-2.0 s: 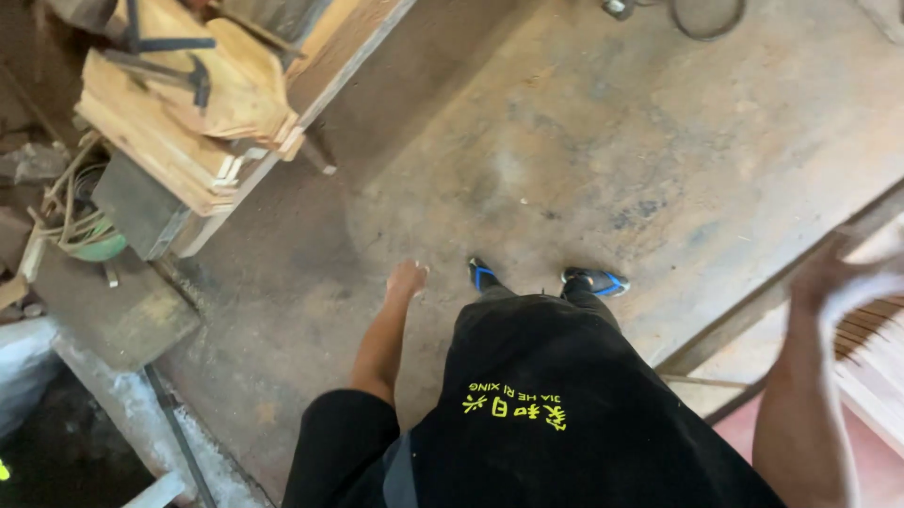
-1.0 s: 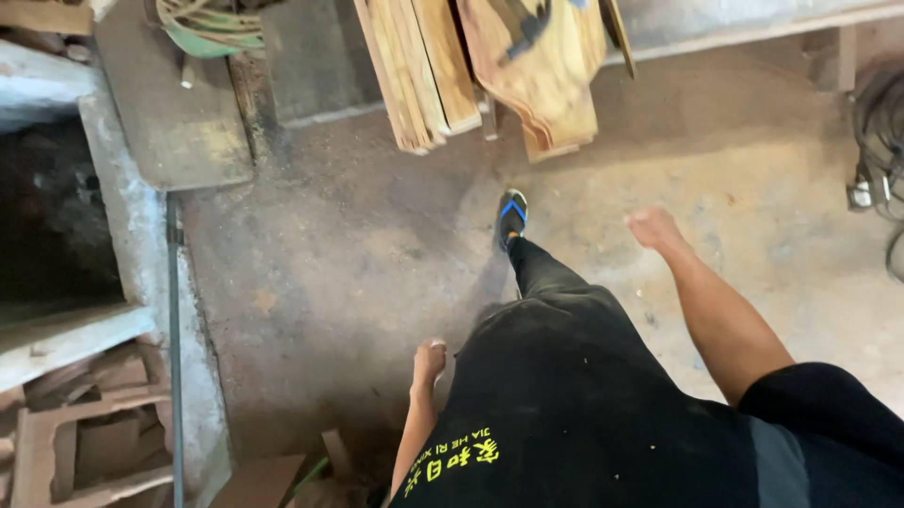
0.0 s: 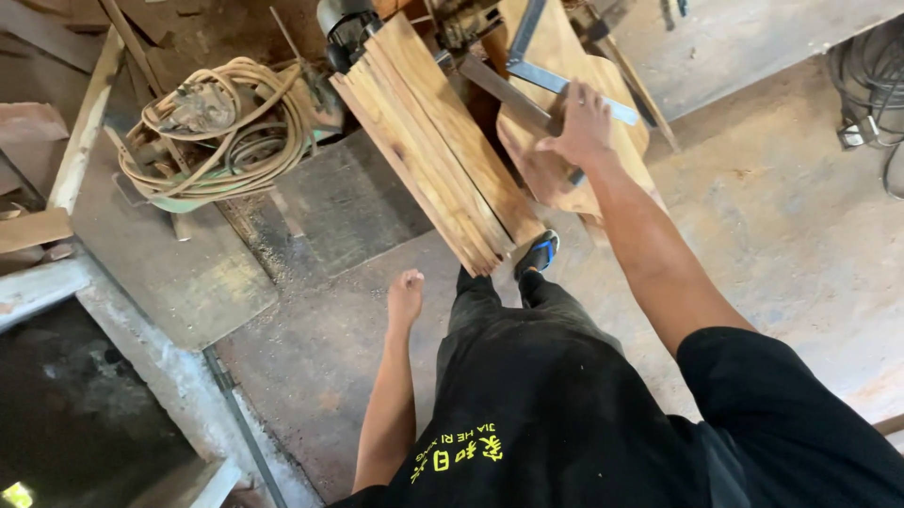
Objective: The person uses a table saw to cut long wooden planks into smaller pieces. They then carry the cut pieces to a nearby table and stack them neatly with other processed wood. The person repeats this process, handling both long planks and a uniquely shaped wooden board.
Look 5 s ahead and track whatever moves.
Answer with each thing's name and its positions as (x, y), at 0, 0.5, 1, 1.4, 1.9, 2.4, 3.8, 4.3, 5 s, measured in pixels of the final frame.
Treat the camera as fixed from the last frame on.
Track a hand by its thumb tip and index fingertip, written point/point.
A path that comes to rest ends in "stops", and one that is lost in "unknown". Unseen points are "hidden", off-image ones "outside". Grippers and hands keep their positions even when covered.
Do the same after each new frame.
claw hammer and metal try square: (534, 107) (528, 101) (528, 108) (531, 116) (404, 218) (369, 221) (352, 206) (425, 186) (521, 183)
left hand: (420, 275)/(418, 271) (422, 247)/(424, 249) (462, 219)/(464, 223) (454, 221)/(458, 224) (409, 205)/(403, 202) (371, 206)/(370, 203) (356, 197)/(324, 205) (439, 180)/(413, 185) (549, 179)/(519, 186)
right hand: (538, 142)/(577, 75) (540, 143)/(574, 91) (539, 146)/(556, 102) (532, 136)/(545, 124) (437, 238)/(440, 222) (383, 248)/(390, 224) (547, 269)/(554, 258) (539, 250)/(545, 242) (514, 242)/(544, 194)

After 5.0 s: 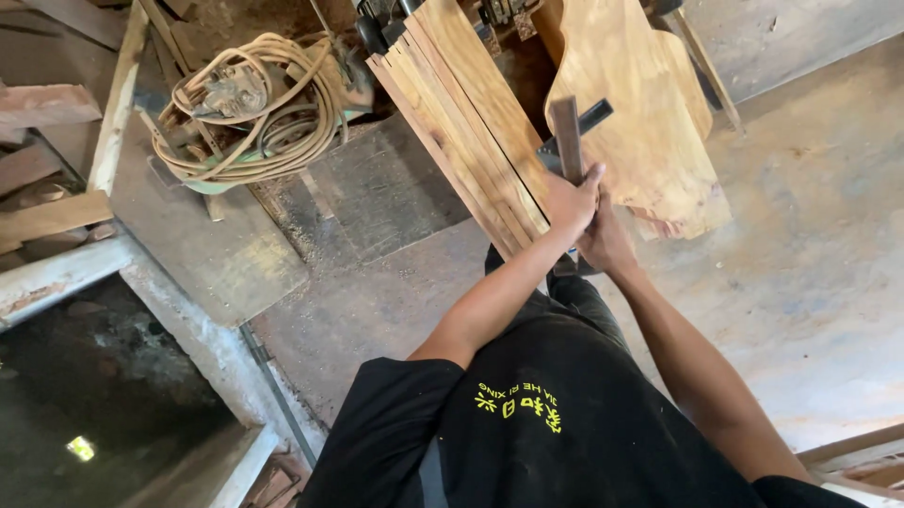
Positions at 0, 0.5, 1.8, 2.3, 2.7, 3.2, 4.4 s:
claw hammer and metal try square: (571, 167) (650, 140) (652, 155) stops
bundle of slotted wooden planks: (460, 147) (460, 147) (465, 170) (468, 187) (468, 189) (446, 191) (434, 191)
left hand: (607, 166)/(571, 172) (550, 190)/(540, 185) (504, 222)/(496, 230) (498, 236)/(488, 233) (501, 241)/(487, 230) (476, 250)/(465, 242) (386, 223)/(392, 216)
right hand: (565, 232)/(599, 181) (613, 178)/(639, 174) (535, 251)/(553, 247) (517, 256)/(528, 245) (528, 246)/(523, 243) (492, 251)/(504, 236) (435, 294)/(445, 276)

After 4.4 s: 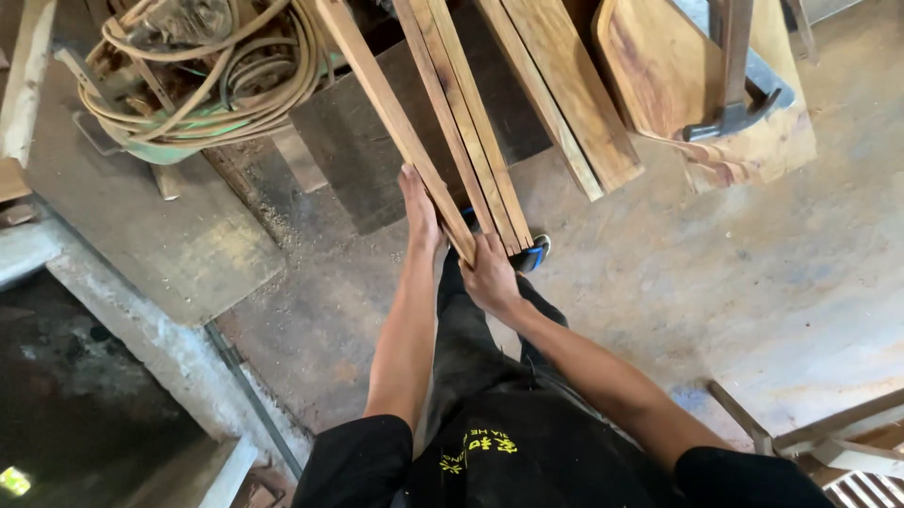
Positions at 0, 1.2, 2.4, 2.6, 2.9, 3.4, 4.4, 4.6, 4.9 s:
bundle of slotted wooden planks: (463, 120) (449, 116) (431, 121) (431, 121) (431, 121) (431, 121) (440, 131) (441, 135) (441, 138)
long yellowish wooden plank: (393, 120) (426, 109) (359, 141) (374, 142) (382, 141) (378, 128) (423, 135) (426, 142) hidden
left hand: (405, 161)/(406, 159) (468, 188)/(469, 147) (326, 123)/(360, 91) (314, 144)/(378, 107) (333, 137)/(367, 119) (411, 167)/(390, 154) (429, 136)/(402, 115) stops
right hand: (459, 259)/(469, 237) (496, 259)/(504, 236) (454, 302)/(486, 223) (457, 302)/(491, 235) (457, 298)/(469, 239) (435, 284)/(460, 235) (492, 188)/(496, 163) (484, 189)/(486, 164) (483, 187)/(485, 163)

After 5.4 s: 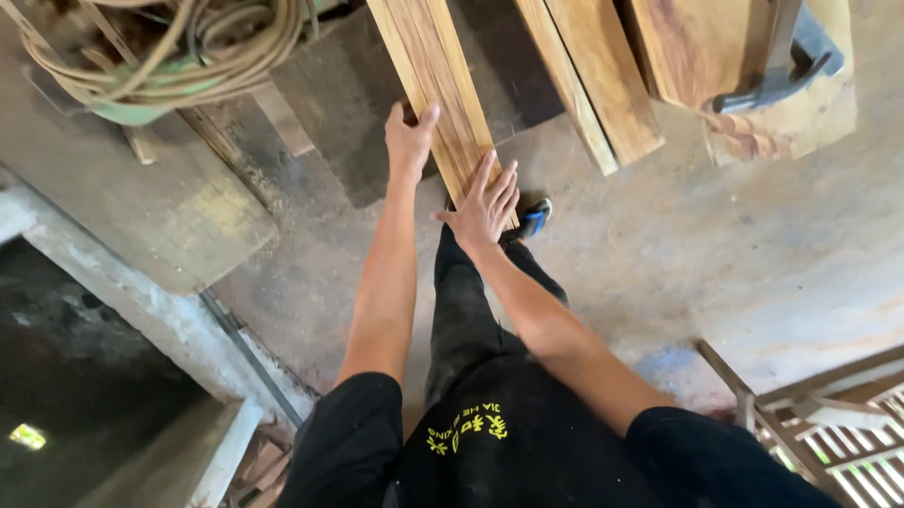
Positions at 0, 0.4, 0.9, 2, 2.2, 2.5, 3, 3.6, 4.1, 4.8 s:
bundle of slotted wooden planks: (441, 96) (457, 77) (719, 348) outside outside outside outside outside outside outside
left hand: (439, 103)/(405, 102) (402, 116)/(429, 122) (605, 228)/(616, 233) outside outside outside outside outside outside outside
right hand: (434, 216)/(494, 153) (489, 223)/(519, 161) (610, 371)/(626, 309) (901, 476)/outside outside outside outside outside outside outside

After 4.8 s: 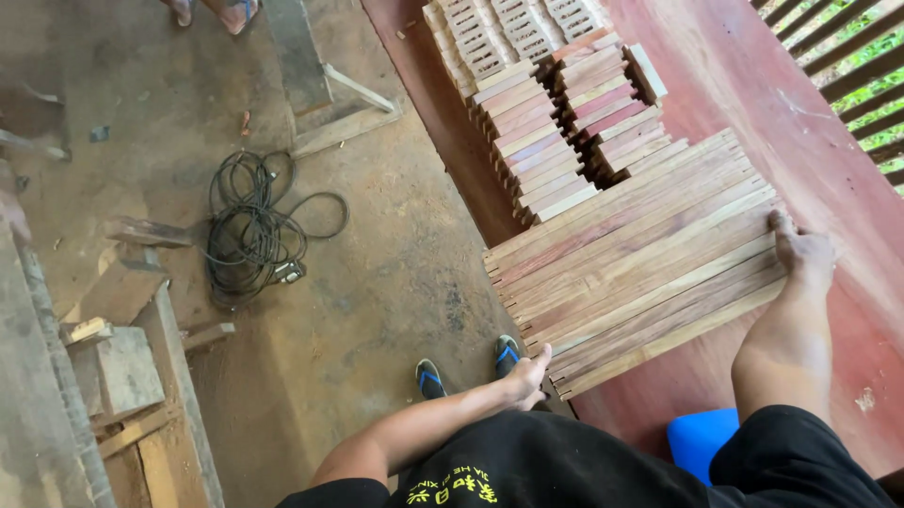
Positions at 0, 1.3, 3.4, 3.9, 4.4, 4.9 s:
bundle of slotted wooden planks: (671, 327) outside hidden hidden hidden hidden
left hand: (550, 341)/(540, 360) outside unknown
right hand: (777, 207)/(792, 226) (411, 346)/(420, 320) outside outside outside outside

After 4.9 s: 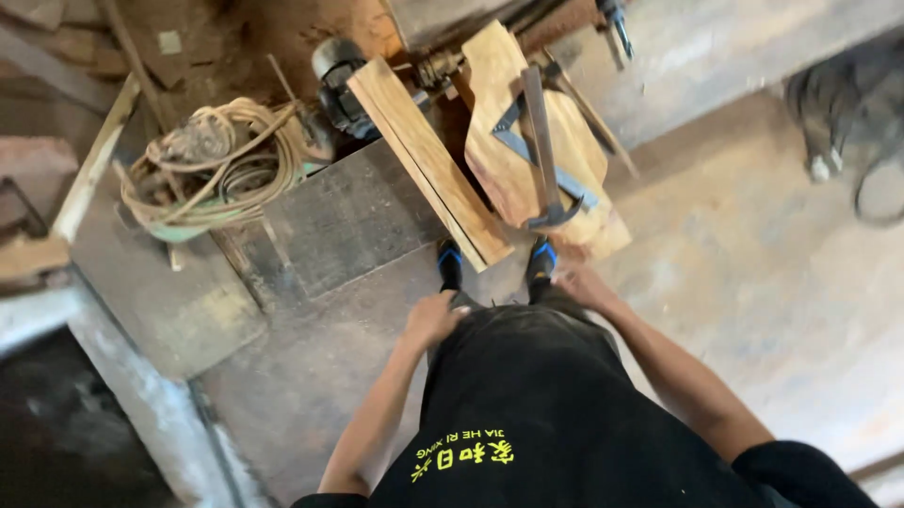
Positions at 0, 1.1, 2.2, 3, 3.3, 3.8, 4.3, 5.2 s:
claw hammer and metal try square: (542, 152) (551, 150) (392, 225) (347, 228) (346, 223) (350, 210) (341, 212) (341, 212)
curved shaped wooden boards: (537, 148) (537, 148) (537, 148) (537, 148) (537, 148) (533, 139) (523, 143) (654, 268)
left hand: (465, 312)/(456, 299) (397, 346)/(396, 346) (405, 238)/(391, 247) (360, 220)/(348, 227) (364, 214)/(350, 230) (368, 199)/(359, 213) (512, 178)/(483, 183) (638, 271)/(592, 255)
right hand: (551, 276)/(557, 274) (537, 179)/(551, 182) (410, 257)/(415, 250) (487, 247)/(505, 233) (598, 258)/(623, 263) (624, 221)/(626, 231) (601, 230)/(602, 240) (747, 347)/(720, 346)

